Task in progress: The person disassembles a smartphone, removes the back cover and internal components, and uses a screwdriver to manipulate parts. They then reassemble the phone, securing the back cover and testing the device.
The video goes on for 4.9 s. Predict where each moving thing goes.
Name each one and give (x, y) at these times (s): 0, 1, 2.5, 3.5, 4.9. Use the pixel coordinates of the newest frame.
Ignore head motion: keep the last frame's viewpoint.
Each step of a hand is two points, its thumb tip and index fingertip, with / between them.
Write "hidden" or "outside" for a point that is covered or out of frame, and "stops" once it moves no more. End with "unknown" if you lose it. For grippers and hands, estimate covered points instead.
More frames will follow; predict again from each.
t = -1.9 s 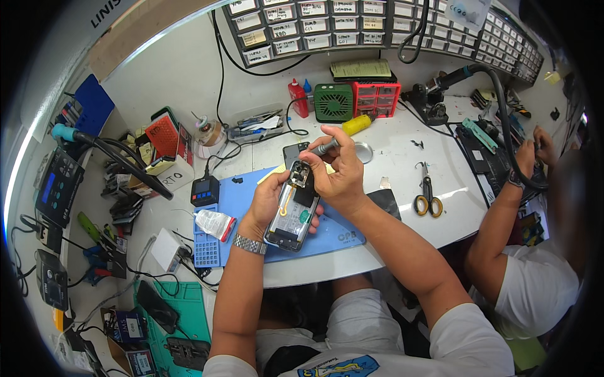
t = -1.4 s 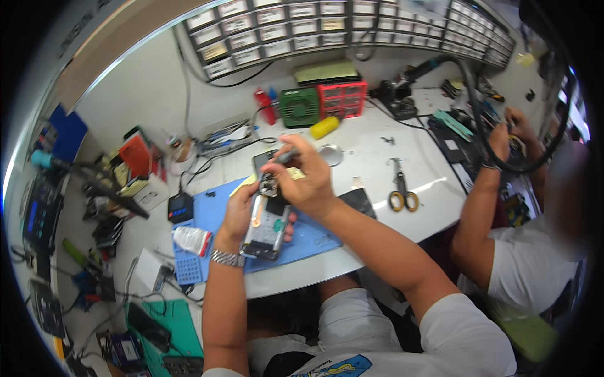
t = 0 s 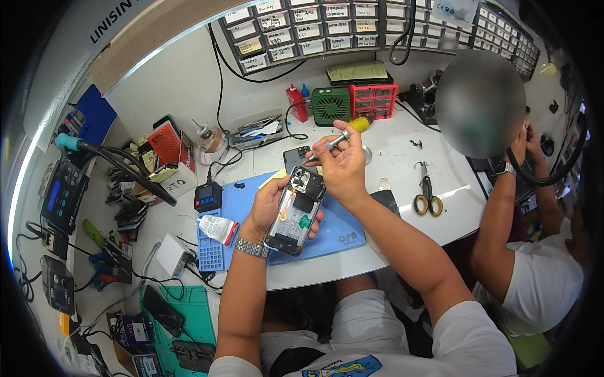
smartphone with exposed internals: (295, 211) (295, 213) (274, 197) (273, 197) (262, 185)
gray precision screwdriver: (328, 146) (312, 157) (320, 154) (317, 160) (312, 154)
left hand: (287, 177)/(318, 189) (289, 175)/(320, 189) (258, 165)/(290, 171) (255, 164)/(288, 169) (236, 158)/(275, 158)
right hand: (314, 144)/(332, 123) (305, 169)/(306, 135) (315, 169)/(313, 139) (305, 176)/(305, 149) (308, 168)/(306, 169)

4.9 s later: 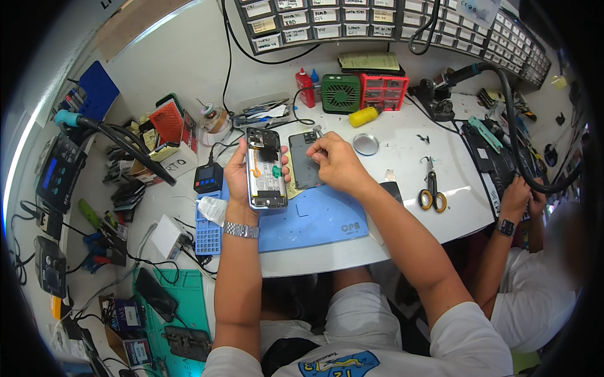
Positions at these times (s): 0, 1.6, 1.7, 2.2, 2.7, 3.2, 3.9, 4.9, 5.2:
smartphone with exposed internals: (266, 169) (257, 152) (255, 152) (240, 153) (235, 159) (238, 160) (236, 160) (257, 152) (257, 153)
gray precision screwdriver: (320, 139) (339, 152) stops
thin metal pry tool: hidden hidden hidden hidden hidden hidden hidden (328, 114) (333, 156)
left hand: (242, 139)/(282, 142) (263, 141)/(245, 138) (262, 141)/(244, 138) (238, 139)/(221, 144) (233, 143)/(223, 157) (235, 145)/(223, 159) (234, 144)/(222, 157) (260, 137)/(247, 142) (252, 137)/(248, 141)
right hand: (314, 154)/(312, 155) outside outside (220, 306)/(219, 322) (264, 112)/(269, 108) (277, 111)/(270, 107) (284, 108)/(282, 105) (308, 130)/(307, 131) (299, 159)/(303, 153)

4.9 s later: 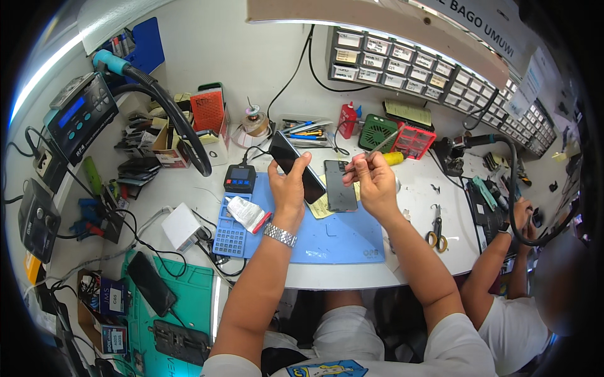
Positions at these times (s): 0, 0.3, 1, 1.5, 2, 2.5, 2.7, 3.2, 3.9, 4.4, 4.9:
smartphone with exposed internals: (296, 167) (296, 168) (290, 167) (291, 169) (291, 172) (289, 173) (296, 172) (287, 173) (307, 168) (308, 170) (305, 176)
thin metal pry tool: (375, 151) (373, 188) (370, 194) (371, 199) (361, 212) (349, 213) (361, 201) (342, 175) (359, 169) (358, 168) (361, 188)
left hand: (307, 154)/(285, 154) (300, 152)/(287, 153) (294, 150)/(278, 155) (299, 154)/(274, 153) (306, 157)/(280, 155) (307, 158)/(277, 158) (313, 158)/(282, 157) (272, 160)/(289, 158) (324, 170)/(317, 153) (325, 174)/(318, 154) (319, 189)/(316, 168)
right hand: (354, 160)/(352, 161) (343, 184)/(348, 179) (338, 190)/(343, 186) (337, 194)/(344, 193) (338, 191)/(343, 193) (340, 191)/(340, 191) (341, 186)/(345, 186) (332, 184)/(326, 187) (332, 183)/(342, 182) (332, 185)/(344, 186) (345, 192)/(354, 186)

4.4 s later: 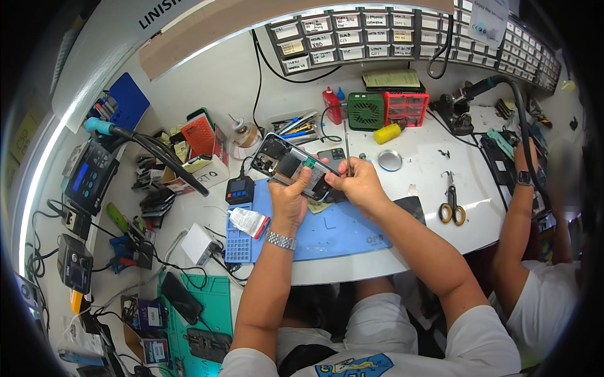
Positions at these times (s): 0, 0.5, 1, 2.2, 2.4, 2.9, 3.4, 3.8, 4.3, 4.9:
smartphone with exposed internals: (294, 168) (291, 176) (308, 182) (306, 172) (307, 173) (310, 175) (312, 173) (314, 191) (308, 208) (308, 213)
thin metal pry tool: (347, 153) (350, 173) (348, 178) (388, 150) (384, 159) (380, 155) (378, 185) (367, 183) (347, 149) (338, 158)
left hand: (309, 168)/(301, 150) (308, 184)/(301, 164) (324, 188)/(319, 173) (303, 178)/(308, 165) (301, 178)/(308, 166) (301, 182)/(311, 168) (315, 183)/(315, 172) (324, 201)/(323, 185) (314, 218)/(319, 195) (312, 225)/(318, 204)
right hand: (324, 177)/(338, 175) (337, 181)/(342, 173) (316, 191)/(338, 179) (376, 140)/(351, 148) (346, 155)/(351, 152) (344, 160)/(351, 156) (348, 164)/(347, 165) (343, 161)/(341, 159) (344, 164)/(336, 158) (342, 179)/(338, 178)

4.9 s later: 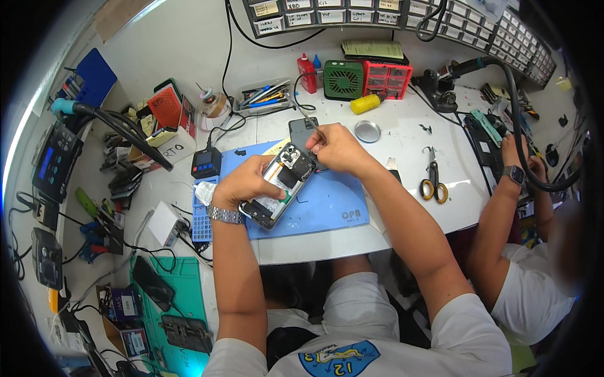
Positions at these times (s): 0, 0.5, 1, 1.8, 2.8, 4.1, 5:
smartphone with exposed internals: (278, 186) (263, 161) (272, 131) (284, 137) (290, 129) (299, 138) (287, 150)
thin metal pry tool: (312, 127) (309, 130) (316, 120) (312, 143) (323, 134) (354, 118) (323, 136)
left hand: (283, 199)/(289, 176) (266, 164)/(269, 142) (277, 134)/(265, 114) (288, 148)/(273, 115) (307, 156)/(281, 122) (305, 168)/(283, 127) (281, 146)/(295, 138)
right hand: (316, 150)/(311, 149) (319, 146)/(314, 144) (291, 142)/(299, 121) (292, 165)/(289, 149) (310, 135)/(312, 122) (327, 120)/(323, 112) (306, 129)/(306, 116)

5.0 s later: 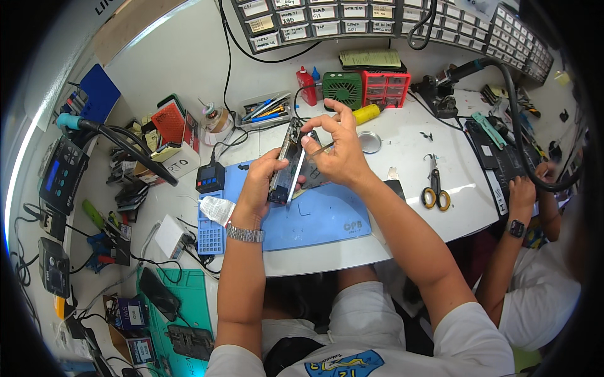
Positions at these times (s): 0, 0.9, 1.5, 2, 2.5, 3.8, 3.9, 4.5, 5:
smartphone with exposed internals: (288, 163) (291, 163) (287, 157) (287, 162) (286, 163) (303, 181) (304, 181) (304, 182) (304, 186)
gray precision screwdriver: hidden hidden hidden hidden hidden (341, 121) (331, 127) (322, 129) (322, 132)
thin metal pry tool: (323, 149) (326, 151) (329, 139) (343, 141) (351, 132) hidden hidden hidden hidden
left hand: (282, 159)/(296, 151) (283, 153)/(302, 153) (270, 153)/(295, 140) (282, 149)/(298, 141) (285, 147)/(297, 141) (303, 166)/(315, 164) (305, 168)/(316, 165) stops
right hand: (306, 142)/(306, 129) (304, 143)/(305, 116) (308, 137)/(312, 123) (308, 138)/(308, 125) (317, 129)/(310, 127) (326, 126)/(347, 99) (319, 132)/(335, 102) (312, 136)/(323, 107) (313, 141)/(315, 112)

